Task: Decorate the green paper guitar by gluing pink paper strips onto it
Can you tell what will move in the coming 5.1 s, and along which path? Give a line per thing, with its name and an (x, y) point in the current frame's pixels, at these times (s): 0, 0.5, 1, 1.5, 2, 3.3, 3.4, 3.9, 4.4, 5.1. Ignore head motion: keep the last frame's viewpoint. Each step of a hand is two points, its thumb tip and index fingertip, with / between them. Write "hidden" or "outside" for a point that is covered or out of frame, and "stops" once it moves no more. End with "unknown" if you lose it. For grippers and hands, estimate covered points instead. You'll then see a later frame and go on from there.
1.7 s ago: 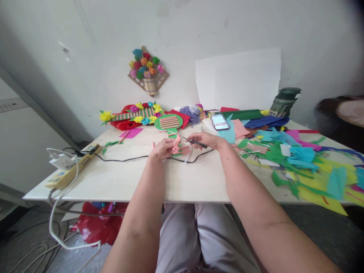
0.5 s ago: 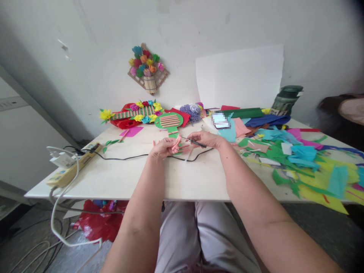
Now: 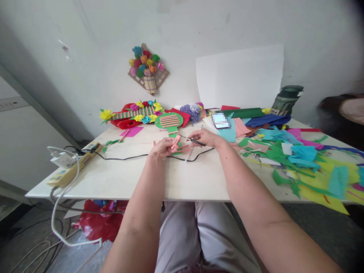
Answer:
black-handled scissors: (193, 140) (199, 127) (211, 122) (204, 124) (197, 128) (196, 133) (196, 133) (189, 135) (189, 135) (186, 134)
short pink paper strips: (176, 142) (176, 139) (172, 133) hidden hidden hidden hidden (144, 144) stops
short pink paper strip: hidden hidden hidden (173, 133) (173, 133) (173, 133) (173, 133) (171, 132) (162, 131) (158, 134)
left hand: (177, 141)/(177, 143) (177, 138)/(178, 140) (172, 132)/(173, 133) unknown
right hand: (190, 145)/(187, 141) (195, 129)/(196, 130) (216, 111)/(208, 121) (205, 117)/(199, 123) (195, 123)/(191, 127) (192, 127)/(192, 131) (191, 127)/(192, 133) (182, 135)/(184, 132) stops

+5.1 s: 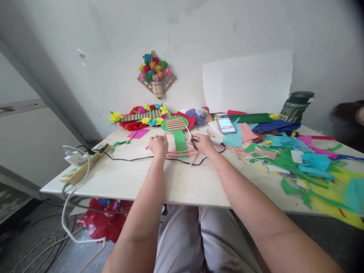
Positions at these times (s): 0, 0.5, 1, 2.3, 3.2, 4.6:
black-handled scissors: (192, 138) (186, 140) (208, 127) hidden (242, 138) (242, 138)
green paper guitar: (178, 133) (178, 133) (178, 133) (178, 133) (178, 133) (170, 123)
short pink paper strip: (165, 137) hidden hidden (173, 133) hidden hidden
left hand: (164, 136)/(166, 139) (185, 137)/(186, 141) (185, 135)/(183, 134) (178, 135)/(177, 133) (167, 146)/(167, 141) (169, 136)/(167, 135)
right hand: (189, 141)/(190, 137) (187, 144)/(186, 136) (207, 130)/(207, 126) (234, 135)/(235, 132) (179, 147)/(177, 147) (191, 136)/(190, 142)

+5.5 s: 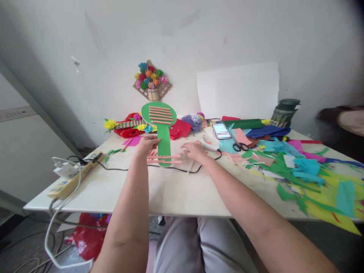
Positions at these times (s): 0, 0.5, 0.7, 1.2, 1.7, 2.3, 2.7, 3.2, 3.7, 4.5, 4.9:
green paper guitar: (163, 130) (155, 131) (152, 129) (142, 126) (132, 122) (141, 122) (145, 122) (147, 128) (150, 128) (160, 128) (161, 129)
white hot glue gun: (208, 145) (208, 145) (202, 143) (204, 143) (173, 135) (166, 153) (173, 155) stops
left hand: (162, 140)/(160, 139) (155, 141)/(154, 141) (154, 139)/(152, 139) unknown
right hand: (186, 150)/(182, 147) (184, 150)/(186, 149) (204, 146)/(206, 143) (211, 146)/(212, 144) (180, 140)/(183, 139) (172, 155)/(174, 152) (171, 148)/(176, 151) (166, 139)/(162, 138) (168, 137)/(166, 140) (176, 130)/(177, 131) (177, 129)/(176, 131)

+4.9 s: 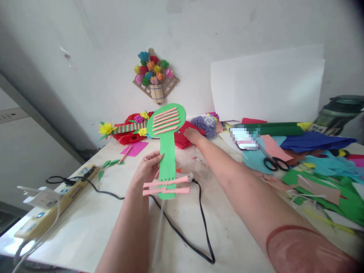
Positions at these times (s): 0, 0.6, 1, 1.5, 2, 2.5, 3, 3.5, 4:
small pink paper scraps: (196, 159) (196, 159) (196, 159) (196, 159) (196, 159) (196, 159) (196, 159) (214, 174) (243, 176)
left hand: (164, 157)/(164, 154) (164, 156)/(165, 153) (168, 157)/(170, 153) (167, 155)/(168, 153) (168, 157)/(169, 153) (168, 156)/(169, 153) (169, 157)/(171, 153) (169, 157)/(170, 154) (171, 159)/(171, 156)
right hand: (186, 134)/(184, 137) (212, 143)/(209, 142) (208, 132)/(209, 132) (210, 134)/(209, 132) (208, 145)/(211, 148) (205, 144)/(200, 143) (195, 154)/(194, 151) (195, 161)/(192, 158) (205, 169)/(199, 165)

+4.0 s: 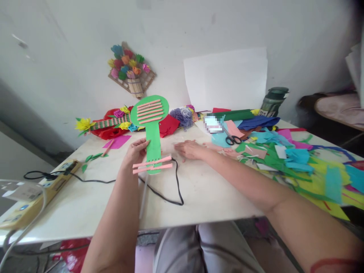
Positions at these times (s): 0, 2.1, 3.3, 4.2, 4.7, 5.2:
small pink paper scraps: (202, 146) hidden (225, 150) (241, 151) (236, 159) (236, 159)

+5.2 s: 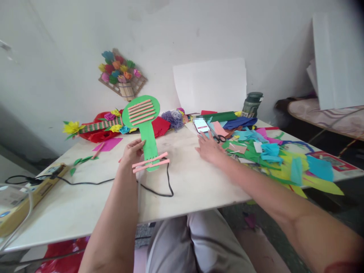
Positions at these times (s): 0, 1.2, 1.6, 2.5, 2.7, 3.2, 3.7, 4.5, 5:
green paper guitar: (146, 129) (135, 125) (129, 127) (140, 130) (148, 130) (159, 135) (162, 137) stops
white hot glue gun: hidden hidden (150, 154) (185, 129) (188, 127) (186, 131) (181, 132) stops
left hand: (146, 142)/(147, 140) (139, 138)/(138, 136) (133, 139)/(131, 138) (145, 140)/(143, 138) (152, 140)/(150, 139) (162, 144)/(159, 143) (166, 146)/(163, 148) (162, 148)/(158, 146) (171, 147)/(167, 142)
right hand: (195, 149)/(196, 142) (180, 140)/(183, 138) (152, 161)/(148, 153) (179, 136)/(181, 134) (184, 135)/(183, 133) (184, 141)/(180, 137) (180, 142)/(178, 141) (177, 143)/(178, 143) (177, 141)/(178, 141)

